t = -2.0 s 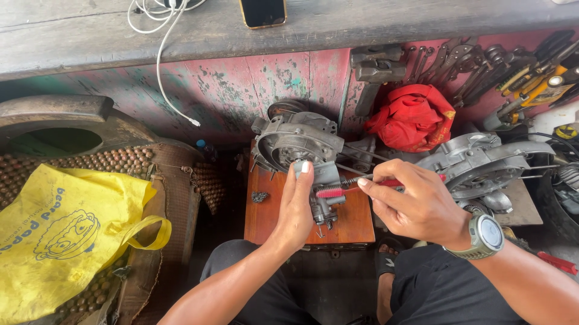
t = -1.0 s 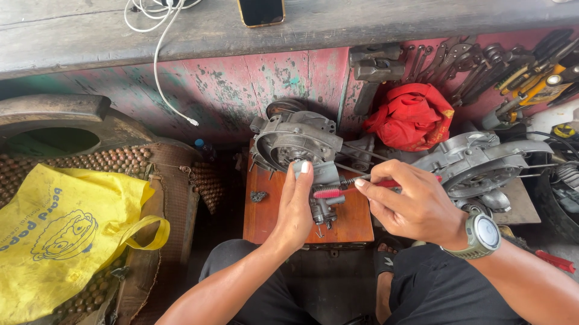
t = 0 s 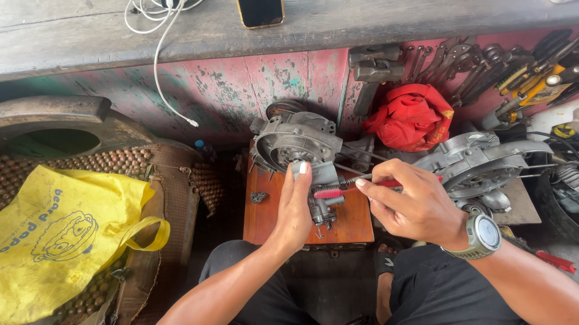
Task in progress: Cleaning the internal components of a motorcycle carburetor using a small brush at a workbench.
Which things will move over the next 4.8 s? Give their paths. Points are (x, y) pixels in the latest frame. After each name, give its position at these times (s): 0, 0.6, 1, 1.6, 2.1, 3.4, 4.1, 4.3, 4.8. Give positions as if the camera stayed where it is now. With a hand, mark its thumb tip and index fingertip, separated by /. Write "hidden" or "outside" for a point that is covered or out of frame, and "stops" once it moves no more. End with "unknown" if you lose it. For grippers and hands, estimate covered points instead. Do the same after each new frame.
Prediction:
left hand: (305, 165)/(292, 162) (305, 165)/(291, 161) (306, 164)/(293, 163) (300, 170)/(305, 164) (306, 167)/(294, 164) (304, 167)/(300, 159) (301, 168)/(299, 159) stops

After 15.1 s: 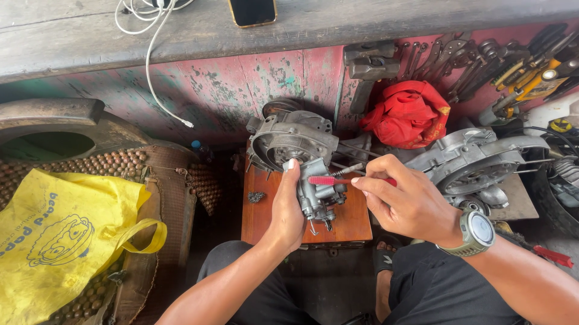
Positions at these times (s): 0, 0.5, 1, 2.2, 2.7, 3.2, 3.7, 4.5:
red toothbrush: (375, 181) (375, 182) (374, 183) (383, 177) (398, 163) (390, 165) (395, 160) (387, 163)
left hand: (294, 163)/(299, 158) (294, 163)/(300, 159) (294, 163)/(302, 160) (301, 166)/(311, 170) (299, 174)/(308, 176) (299, 171)/(308, 176) (297, 171)/(307, 177) (292, 173)/(298, 164)
right hand: (371, 185)/(359, 188) (369, 186)/(359, 189) (369, 187)/(358, 188) (373, 178)/(366, 171) (379, 160)/(373, 150) (371, 161)/(369, 154) (380, 155)/(377, 148) (372, 162)/(369, 155)

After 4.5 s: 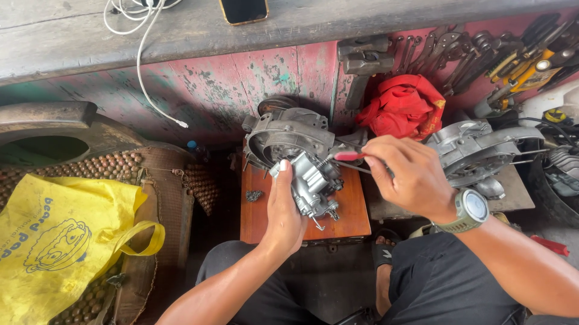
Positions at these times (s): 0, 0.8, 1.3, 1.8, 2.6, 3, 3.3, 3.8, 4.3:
silver metal carburetor: (310, 185) (316, 196) (317, 200) stops
red toothbrush: (384, 158) (371, 165) (371, 166) (374, 161) (366, 167) (371, 162) (365, 169) (372, 162) (367, 164)
left hand: (289, 171)/(294, 161) (288, 170)/(322, 173) (297, 167)/(335, 181) (305, 171)/(337, 187) stops
right hand: (368, 157)/(365, 150) (360, 166)/(355, 164) (360, 168)/(353, 166) (367, 164)/(362, 161) (358, 171)/(353, 170) (363, 167)/(358, 162) (358, 172)/(352, 169) (365, 167)/(360, 160) (362, 166)/(356, 165)

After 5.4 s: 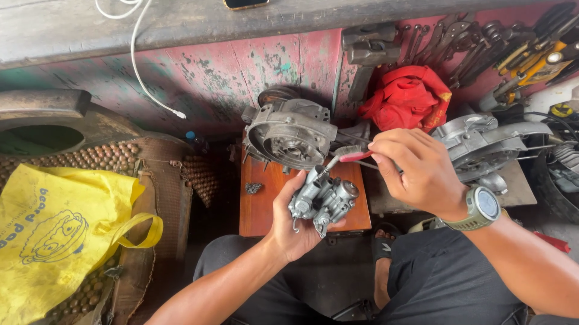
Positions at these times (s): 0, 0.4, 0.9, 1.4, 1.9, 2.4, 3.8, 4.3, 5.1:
red toothbrush: (380, 151) (376, 148) (371, 152) (365, 161) (383, 142) (373, 155) (375, 147) (394, 126) (377, 144)
left hand: (303, 168)/(335, 182) (303, 165)/(335, 176) (301, 167)/(330, 157) (308, 168)/(332, 160) (306, 169)/(331, 157) (303, 167)/(328, 155) (303, 166)/(325, 154) stops
right hand: (375, 153)/(370, 148) (376, 149)/(374, 145) (378, 150)/(369, 148) (370, 155)/(360, 161) (383, 141)/(374, 146) (395, 151)/(367, 164) (398, 152)/(371, 160) (416, 135)/(385, 137) (389, 147)/(364, 155)

